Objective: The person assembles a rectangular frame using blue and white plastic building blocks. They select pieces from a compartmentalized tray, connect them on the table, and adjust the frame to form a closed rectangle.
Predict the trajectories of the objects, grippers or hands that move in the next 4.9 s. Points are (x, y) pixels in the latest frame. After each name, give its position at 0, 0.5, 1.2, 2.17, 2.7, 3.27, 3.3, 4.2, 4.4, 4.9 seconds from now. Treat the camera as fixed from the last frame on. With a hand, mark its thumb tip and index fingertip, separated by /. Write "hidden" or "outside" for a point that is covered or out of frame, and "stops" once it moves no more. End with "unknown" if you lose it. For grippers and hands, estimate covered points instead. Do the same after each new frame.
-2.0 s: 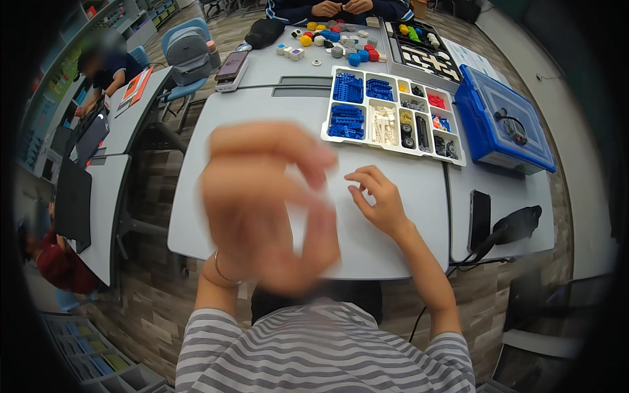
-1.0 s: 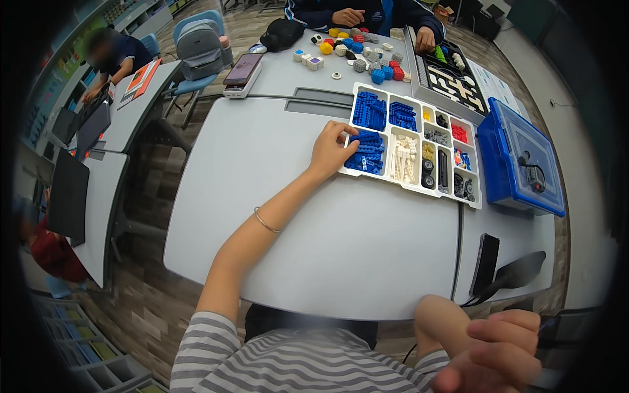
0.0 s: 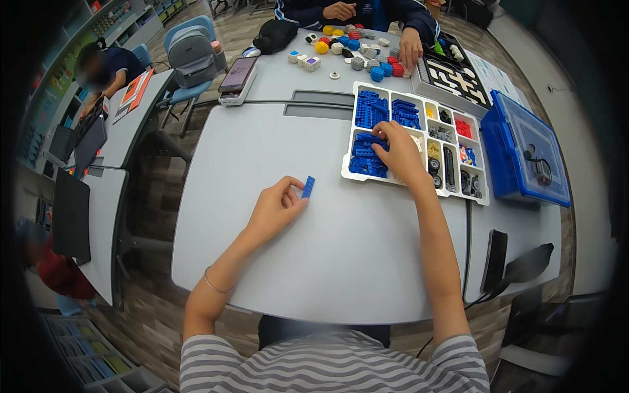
blue perforated plate: (308, 188) (309, 192) (308, 195) (309, 197) (309, 197) (310, 199) (310, 200) (313, 214) stops
blue perforated plate: hidden hidden hidden hidden hidden (380, 132) (380, 132) (337, 204) (336, 206) (333, 217)
blue perforated plate: hidden hidden hidden hidden hidden (378, 135) (378, 135) (345, 224) (346, 228) (346, 235)
left hand: (303, 202)/(301, 191) (306, 209)/(307, 182) (306, 216)/(308, 184) (308, 217)/(308, 186) (308, 216)/(308, 186) (309, 218)/(309, 188) (309, 219)/(309, 189) (316, 233)/(307, 204) stops
right hand: (374, 147)/(376, 136) (378, 147)/(375, 144) (381, 152)/(378, 141) (378, 145)/(378, 141) (379, 147)/(380, 143) (382, 138)/(385, 132) (382, 137)/(386, 131) (352, 228)/(346, 221) (350, 229)/(347, 222) (347, 238)/(346, 230)

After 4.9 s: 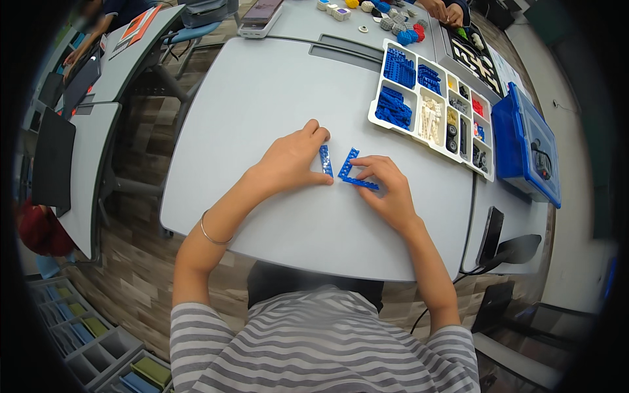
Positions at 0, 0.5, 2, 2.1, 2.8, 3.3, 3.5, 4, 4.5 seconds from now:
blue perforated plate: (361, 183) (356, 188) (339, 140) (340, 139) (341, 139) (342, 140) (342, 140) (337, 137) (328, 142)
left hand: (329, 181)/(325, 140) (321, 177)/(327, 142) (321, 160)/(329, 129) (323, 167)/(331, 130) (319, 179)/(329, 136) (319, 177)/(330, 136) (319, 179)/(330, 136) (338, 145)/(336, 134) (324, 148)/(317, 140)
right hand: (361, 186)/(362, 178) (358, 193)/(358, 187) (358, 152)/(347, 130) (357, 160)/(352, 133) (352, 177)/(356, 151) (347, 185)/(350, 162) (347, 184)/(351, 162) (348, 181)/(355, 160) (343, 174)/(353, 157)

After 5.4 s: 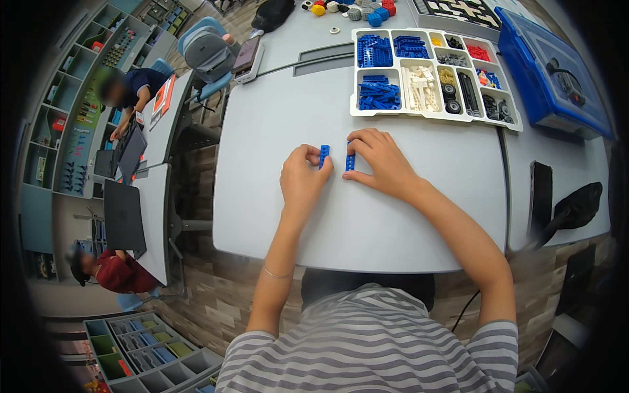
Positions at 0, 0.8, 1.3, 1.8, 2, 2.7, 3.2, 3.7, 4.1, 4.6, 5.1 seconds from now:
blue perforated plate: (350, 158) (351, 161) (364, 168) stops
blue perforated plate: (323, 156) (332, 159) (340, 160) (337, 161) (332, 161) (329, 160) (318, 156) (314, 158) (313, 159) stops
blue robotics kit box: (552, 75) (552, 75) (552, 75) (552, 75) (552, 75) (559, 81) (557, 85) (563, 91) (556, 90) (562, 102) (564, 102)
left hand: (327, 162)/(318, 158) (331, 165)/(334, 153) (328, 169)/(331, 157) (333, 169)/(332, 160) (330, 168)/(328, 159) (318, 171)/(317, 162) (310, 167)/(309, 156) (305, 170)/(306, 155) (306, 170)/(306, 158) stops
right hand: (349, 175)/(353, 153) (346, 170)/(348, 149) (353, 164)/(349, 157) (350, 164)/(348, 162) (344, 163)/(343, 158) (522, 66)/(527, 45) (511, 50)/(516, 42) (570, 86)/(571, 71) (586, 129)/(592, 119) (586, 130)/(593, 121) (587, 122)/(594, 113)

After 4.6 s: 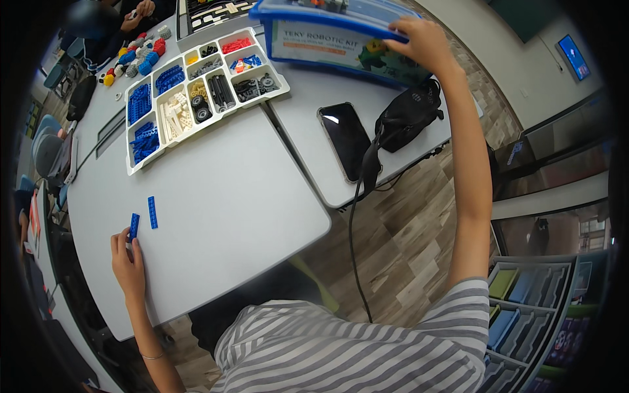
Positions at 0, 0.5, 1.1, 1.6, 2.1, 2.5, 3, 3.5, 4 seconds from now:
blue perforated plate: (134, 227) (134, 228) (134, 227) (133, 225) (134, 229) (134, 229) (134, 229) (134, 229) (143, 211)
left hand: (131, 241)/(127, 229) (131, 241)/(127, 230) (132, 239)/(127, 229) (132, 239)/(127, 228) (182, 291)/(185, 283) outside outside (138, 243)/(125, 225) (145, 221)/(138, 208)
right hand: (385, 42)/(393, 28) (379, 32)/(389, 19) (372, 28)/(386, 19) (368, 41)/(382, 27) (306, 105)/(327, 90) (206, 220)/(210, 205) (190, 210)/(192, 202) (208, 177)/(208, 173) (178, 109)/(183, 107)

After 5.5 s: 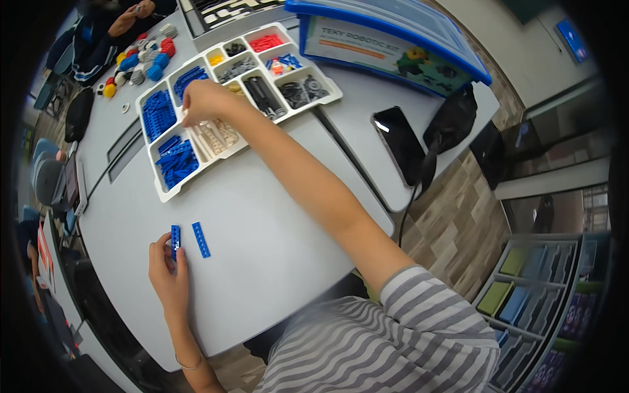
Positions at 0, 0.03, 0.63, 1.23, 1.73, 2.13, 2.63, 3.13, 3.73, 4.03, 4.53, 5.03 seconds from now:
blue perforated plate: (200, 240) (200, 240) (200, 240) (233, 209) (238, 213) (238, 213) (238, 213) (238, 213) (238, 213) (238, 213) hidden hidden
blue perforated plate: (175, 242) (175, 241) (176, 239) (225, 206) (224, 221) (224, 221) (224, 221) (224, 221) (224, 221) (224, 221) hidden hidden
long white beam: hidden hidden (175, 84) (170, 85) (200, 204) (200, 204) (202, 213) (193, 219) (193, 219) (193, 219) (202, 209) (199, 212)
long white beam: hidden hidden (174, 81) (157, 92) (167, 210) (154, 222) (175, 257) stops
long white beam: hidden hidden (172, 78) (156, 91) (160, 211) (147, 224) (163, 251) (156, 255) stops
left hand: (178, 249)/(169, 234) (178, 249)/(169, 235) (186, 247)/(167, 228) (228, 226)/(215, 199) (154, 215)/(164, 197) (158, 222)/(161, 215) (171, 252)/(171, 247) (164, 257)/(159, 251) (169, 258)/(162, 250) (181, 258)/(175, 257) stops
right hand: (187, 128)/(192, 111) (186, 128)/(191, 111) (160, 67)/(172, 48) (154, 48)/(157, 39) (143, 204)/(141, 187) (151, 207)/(147, 185) (212, 216)/(205, 210) outside outside (217, 340)/(224, 331) (214, 210)/(209, 202) (211, 211)/(207, 203)

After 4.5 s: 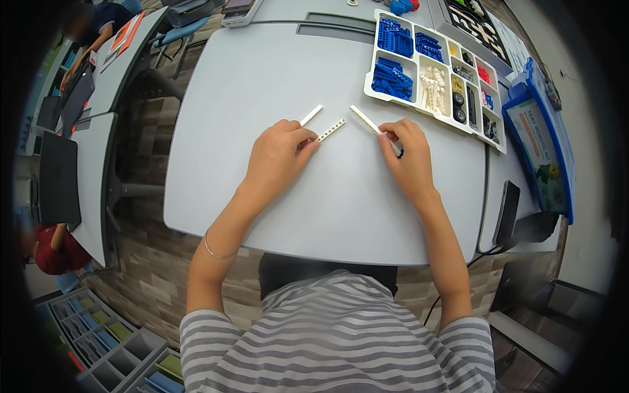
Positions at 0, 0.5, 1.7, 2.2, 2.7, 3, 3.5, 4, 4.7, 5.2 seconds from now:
long white beam: (374, 129) (377, 128) (357, 139) (345, 144) (369, 136) stops
long white beam: (303, 122) (303, 122) (303, 122) (303, 122) (303, 122) (303, 122) (303, 117) (329, 141) (335, 175) (332, 180)
left hand: (315, 146)/(311, 142) (313, 145)/(314, 138) (301, 139)/(311, 125) (292, 132)/(300, 123) (297, 135)/(304, 126) (309, 146)/(312, 131) (305, 135)/(304, 119) (307, 143)/(318, 134) (316, 176)/(331, 171) (318, 180)/(326, 177)
right hand: (381, 138)/(383, 129) (385, 137)/(389, 129) (353, 145)/(360, 142) (341, 150)/(350, 143) (366, 146)/(373, 141) (373, 147)/(381, 143) (370, 144)/(376, 138) (372, 151)/(376, 138) (382, 145)/(380, 137) (378, 155)/(377, 141)

